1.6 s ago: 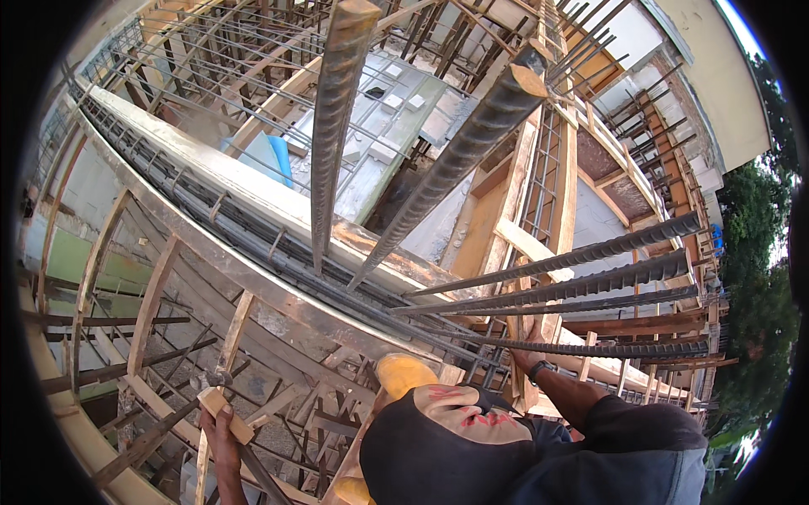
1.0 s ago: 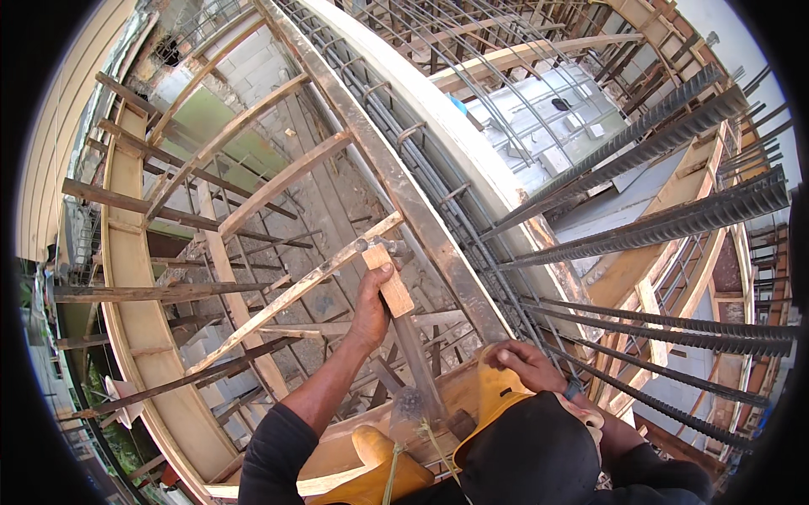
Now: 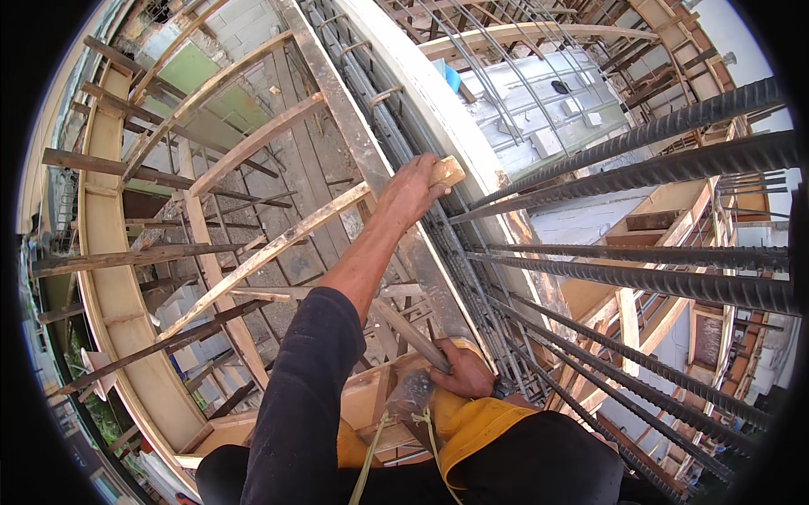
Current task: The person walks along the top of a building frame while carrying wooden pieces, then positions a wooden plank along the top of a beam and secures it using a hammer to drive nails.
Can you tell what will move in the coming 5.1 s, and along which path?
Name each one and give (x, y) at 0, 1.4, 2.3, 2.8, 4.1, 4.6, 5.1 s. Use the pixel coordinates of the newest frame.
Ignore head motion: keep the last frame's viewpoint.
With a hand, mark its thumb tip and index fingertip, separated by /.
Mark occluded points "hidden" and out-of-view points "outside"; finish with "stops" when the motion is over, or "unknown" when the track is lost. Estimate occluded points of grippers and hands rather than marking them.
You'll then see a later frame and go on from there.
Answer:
short wooden block: (444, 174) (429, 189) (372, 215) (405, 219) (426, 224) (420, 221) (329, 173)
hammer with wooden handle: (413, 337) (452, 342) (428, 338) (411, 349) (441, 335) (445, 333) (432, 327)
left hand: (445, 190)/(434, 165) (423, 208)/(413, 183) (369, 223)/(370, 220) (391, 227)/(391, 221) (423, 234)/(405, 225) (419, 232)/(407, 227) (323, 186)/(321, 191)
right hand: (432, 373)/(437, 346) (474, 387)/(484, 363) (450, 381)/(452, 360) (436, 391)/(437, 366) (444, 372)/(449, 359) (446, 372)/(450, 358) (446, 372)/(451, 348)

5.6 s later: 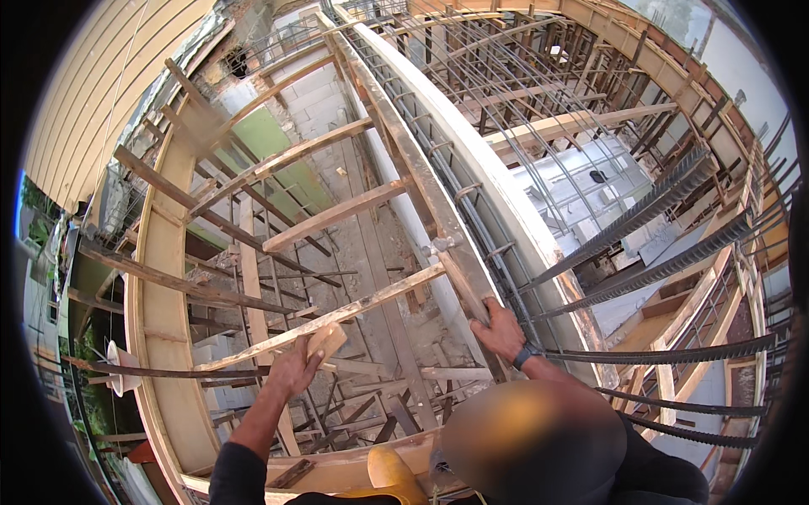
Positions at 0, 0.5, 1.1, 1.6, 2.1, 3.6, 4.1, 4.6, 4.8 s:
short wooden block: (325, 343) (324, 458) (333, 439) (338, 443) (330, 319) (419, 153) (412, 162) (404, 167) (409, 174)
hammer with wooden handle: (466, 290) (493, 218) (482, 223) (475, 213) (470, 176) stops
left hand: (316, 353)/(302, 341) (326, 466)/(311, 455) (331, 447)/(314, 438) (343, 451)/(326, 441) (334, 335)/(324, 319) (429, 159)/(412, 141) (419, 166)/(410, 152) (413, 171)/(405, 159) (416, 177)/(406, 163)
right hand: (471, 322)/(481, 306) (476, 240)/(493, 237) (481, 251)/(492, 240) (483, 214)/(501, 192) (486, 181)/(515, 179) (481, 218)/(505, 202) (478, 225)/(500, 209) (468, 214)/(496, 207) (473, 217)/(501, 212)

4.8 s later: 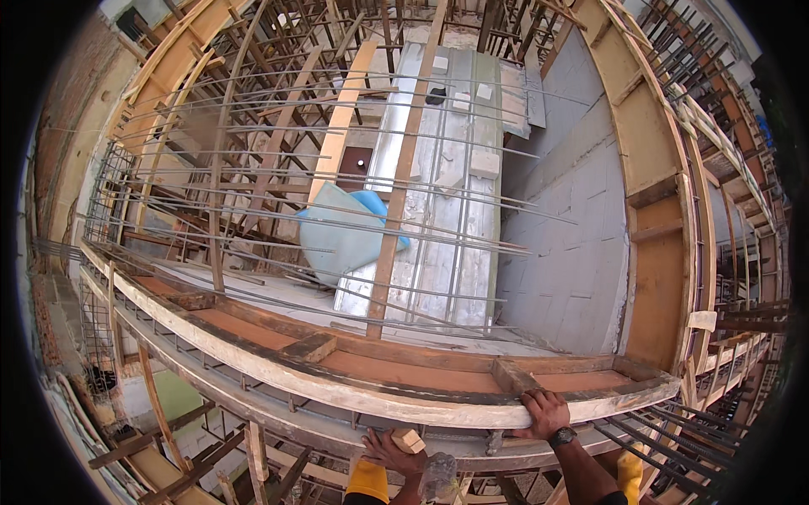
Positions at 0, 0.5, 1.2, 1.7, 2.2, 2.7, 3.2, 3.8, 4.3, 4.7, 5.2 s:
short wooden block: (408, 441) (318, 351) (324, 351) (322, 348) (329, 350) (335, 352) (337, 345) (306, 326) (403, 439) (439, 430) (435, 426)
left hand: (414, 434)/(387, 431) (329, 362)/(308, 342) (331, 364)/(320, 345) (328, 362)/(317, 349) (331, 363)/(321, 342) (336, 365)/(325, 344) (337, 359)/(327, 340) (314, 341)/(309, 330) (407, 451)/(401, 425) (450, 436)/(435, 423) (449, 430)/(436, 426)
right hand: (514, 431)/(524, 396) (510, 418)/(527, 396) (512, 419)/(528, 399) (515, 416)/(534, 400) (525, 412)/(541, 397) (532, 408)/(545, 392) (530, 412)/(544, 399) (561, 429)/(579, 427) (544, 434)/(568, 433) stops

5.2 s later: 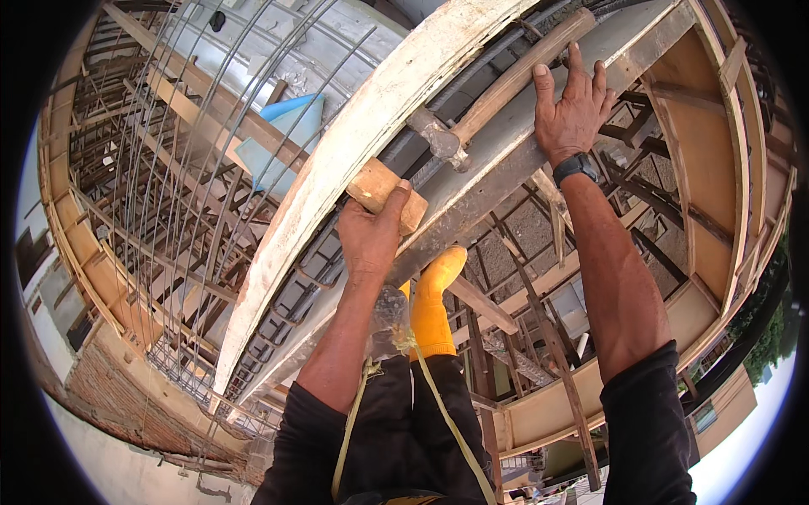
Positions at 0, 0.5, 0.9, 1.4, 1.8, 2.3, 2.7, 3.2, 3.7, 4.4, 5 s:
hammer with wooden handle: (508, 86) (508, 86) (508, 86) (508, 86) (508, 86) (508, 86) (508, 86) (508, 86) (508, 86) (508, 86) (535, 279)
left hand: (403, 184)/(396, 193) (398, 187)/(387, 192) (393, 189)/(383, 197) (391, 184)/(380, 186) (395, 187)/(386, 190) (366, 211)/(336, 181) (370, 189)/(338, 114) (364, 196)/(339, 115) (364, 191)/(337, 116) (368, 186)/(338, 99) (379, 199)/(387, 159)
right hand: (533, 69)/(576, 42) (528, 66)/(568, 44) (525, 68)/(565, 47) (547, 89)/(590, 80) (406, 219)/(476, 214) (407, 221)/(481, 218) (406, 218)/(476, 217) (403, 215)/(474, 215) (398, 217)/(471, 212) (487, 114)/(487, 101) (513, 303)/(521, 301)

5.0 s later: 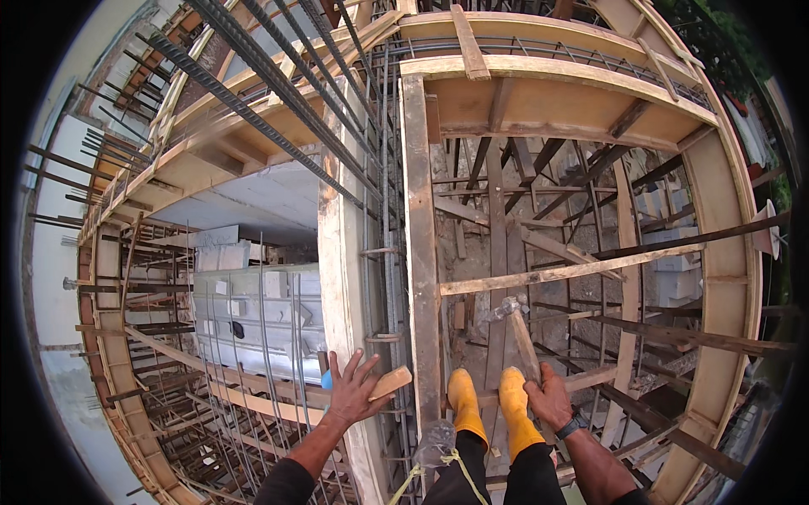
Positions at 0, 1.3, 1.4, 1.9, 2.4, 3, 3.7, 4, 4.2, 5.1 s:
short wooden block: (388, 384) (293, 260) (300, 258) (295, 258) (298, 256) (376, 267) (377, 285) stops
hammer with wooden handle: (527, 352) (563, 185) (613, 184) (533, 176) (492, 223) (565, 396) (592, 336) (465, 335) (503, 328) (519, 317)
left hand: (390, 393)/(379, 370) (299, 252)/(300, 271) (306, 251)/(304, 269) (301, 252)/(303, 270) (300, 251)/(300, 269) (369, 278)/(355, 255) (371, 300)/(369, 275) stops
right hand: (524, 380)/(537, 372) (568, 178)/(555, 191) (606, 177)/(592, 183) (538, 171)/(532, 192) (493, 224)/(493, 248) (561, 409)/(560, 418) (582, 352)/(569, 363) (477, 350)/(469, 366) (504, 348)/(492, 366) (500, 336)/(488, 351)

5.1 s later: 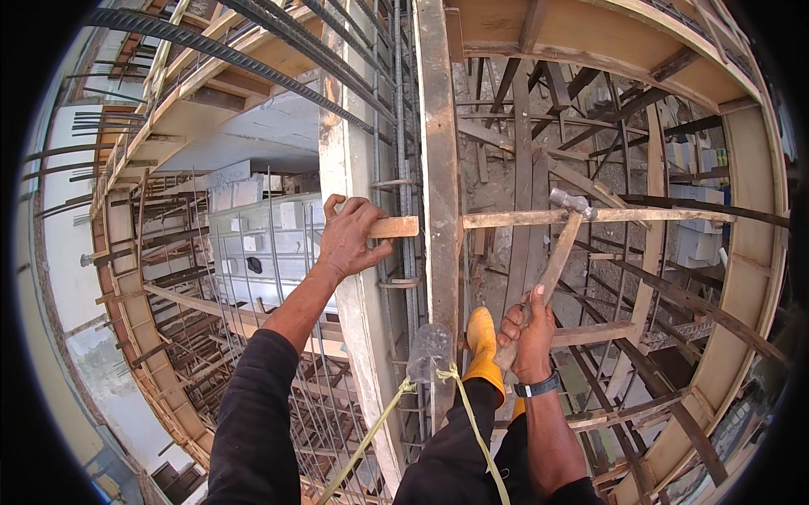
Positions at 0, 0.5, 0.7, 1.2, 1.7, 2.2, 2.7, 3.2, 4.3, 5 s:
short wooden block: (392, 227) (395, 223) (392, 220) (408, 374) (411, 385) (410, 381) (407, 382) (406, 383) (400, 385) (400, 385)
hammer with wooden handle: (551, 271) (501, 271) (494, 269) (482, 251) (480, 262) (481, 264) (483, 255) (475, 248) (468, 122) (458, 115)
left hand: (384, 245)/(383, 218) (390, 239)/(385, 212) (390, 233)/(384, 207) (403, 381)/(403, 357) (401, 392)/(407, 378) (398, 391)/(399, 374) (397, 392)/(394, 372) (400, 397)/(394, 373) (363, 213)/(344, 217) (339, 184)/(330, 188)
right hand: (529, 291)/(514, 306) (481, 306)/(488, 316) (462, 312)/(477, 299) (456, 295)/(478, 284) (453, 295)/(472, 280) (454, 293)/(474, 279) (453, 292)/(476, 280) (447, 293)/(480, 286) (456, 153)/(482, 141) (440, 132)/(477, 99)

